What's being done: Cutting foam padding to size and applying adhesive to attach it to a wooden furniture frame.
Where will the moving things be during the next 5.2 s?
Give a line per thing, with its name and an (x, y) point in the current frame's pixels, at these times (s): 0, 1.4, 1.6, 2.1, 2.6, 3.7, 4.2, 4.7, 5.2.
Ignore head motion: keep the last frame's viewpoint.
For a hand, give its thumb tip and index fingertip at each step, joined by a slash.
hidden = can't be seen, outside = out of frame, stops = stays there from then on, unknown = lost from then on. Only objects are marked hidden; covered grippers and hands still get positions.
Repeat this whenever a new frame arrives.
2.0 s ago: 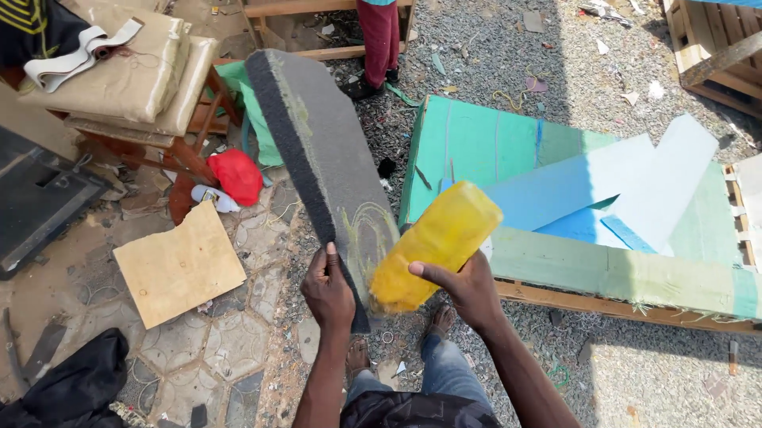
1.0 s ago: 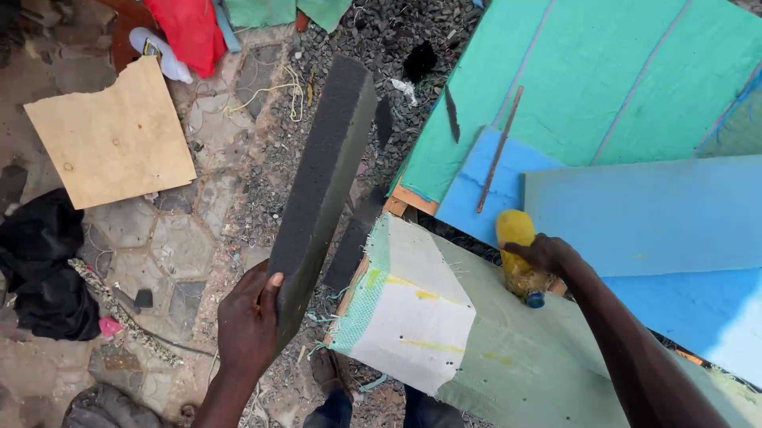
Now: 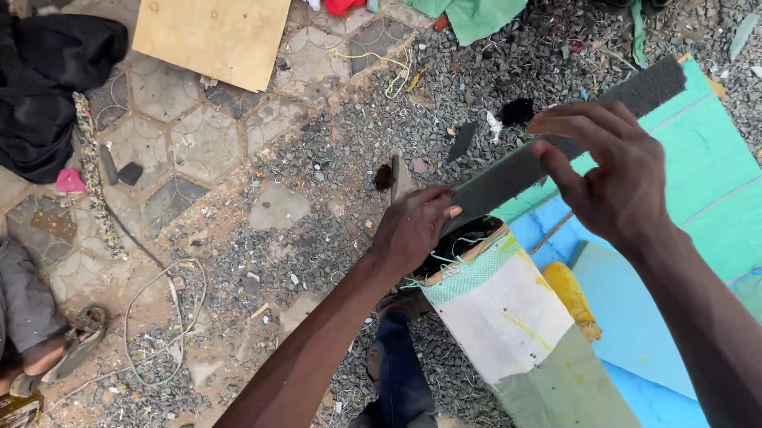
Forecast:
long dark grey foam piece: (548, 155) (548, 136) (554, 139) (521, 153) (503, 152) (508, 134) (529, 139) (527, 140) (487, 147)
left hand: (448, 208)/(456, 196) (439, 231)/(431, 210) (440, 229)/(431, 209) (426, 251)/(408, 223) (425, 253)/(384, 241) (416, 231)/(389, 235) (422, 240)/(391, 235) stops
right hand: (542, 141)/(536, 132) (500, 185)/(492, 182) (500, 193)/(493, 182) (497, 201)/(486, 185) (493, 192)/(482, 180) (484, 175)/(477, 167) (496, 195)/(494, 185) (488, 187)/(491, 183) (407, 208)/(412, 198)

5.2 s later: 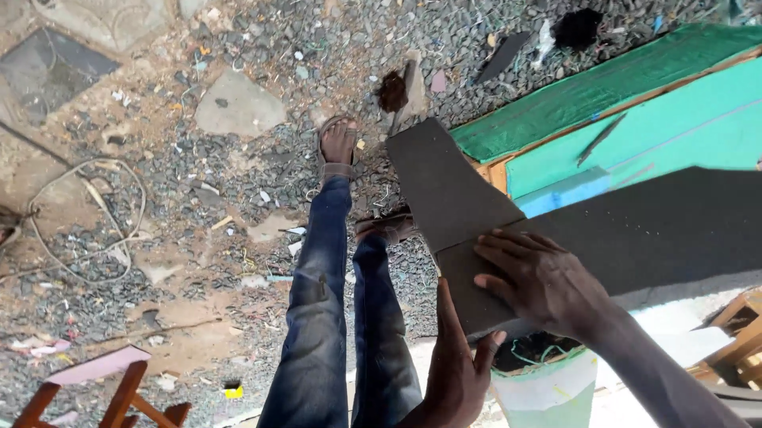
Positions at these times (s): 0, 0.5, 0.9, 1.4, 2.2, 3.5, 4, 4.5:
long dark grey foam piece: (607, 244) (581, 255) (595, 238) (621, 246) (637, 256) (664, 258) (615, 234) (534, 187)
thin hacksaw blade: hidden hidden hidden hidden hidden hidden (648, 222) (597, 190)
left hand: (501, 335)/(443, 282) (451, 250)/(437, 288) (451, 269)/(451, 290) (436, 264)/(441, 284) (533, 286)/(503, 247) (567, 326)/(540, 249) (592, 243)/(552, 200) (501, 215)/(461, 193)
right hand: (480, 281)/(477, 245) (472, 286)/(467, 249) (461, 292)/(459, 257) (496, 266)/(497, 237) (531, 266)/(539, 242) (679, 350)/(732, 315) (609, 272)/(606, 265) (548, 210)/(555, 222)

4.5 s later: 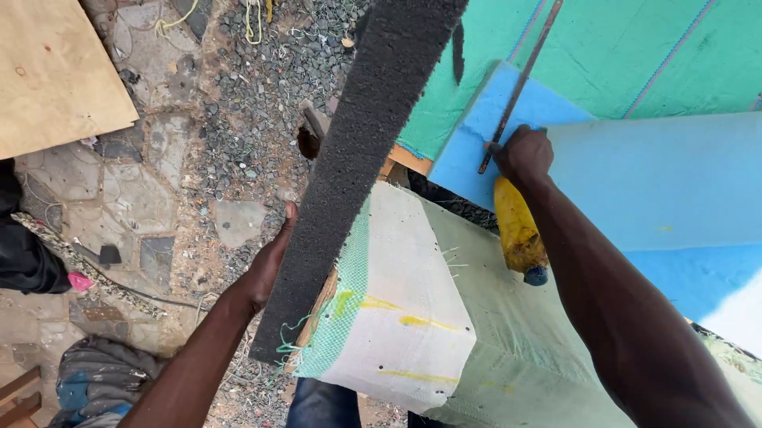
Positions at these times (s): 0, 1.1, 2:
long dark grey foam piece: (355, 155) (365, 146) (353, 139)
thin hacksaw blade: (522, 83) (499, 78) (428, 241)
left hand: (276, 213)/(291, 206) (289, 187)/(301, 167) (299, 224)/(312, 191)
right hand: (494, 142)/(517, 149) (493, 132)/(480, 145) (439, 258)/(415, 241)

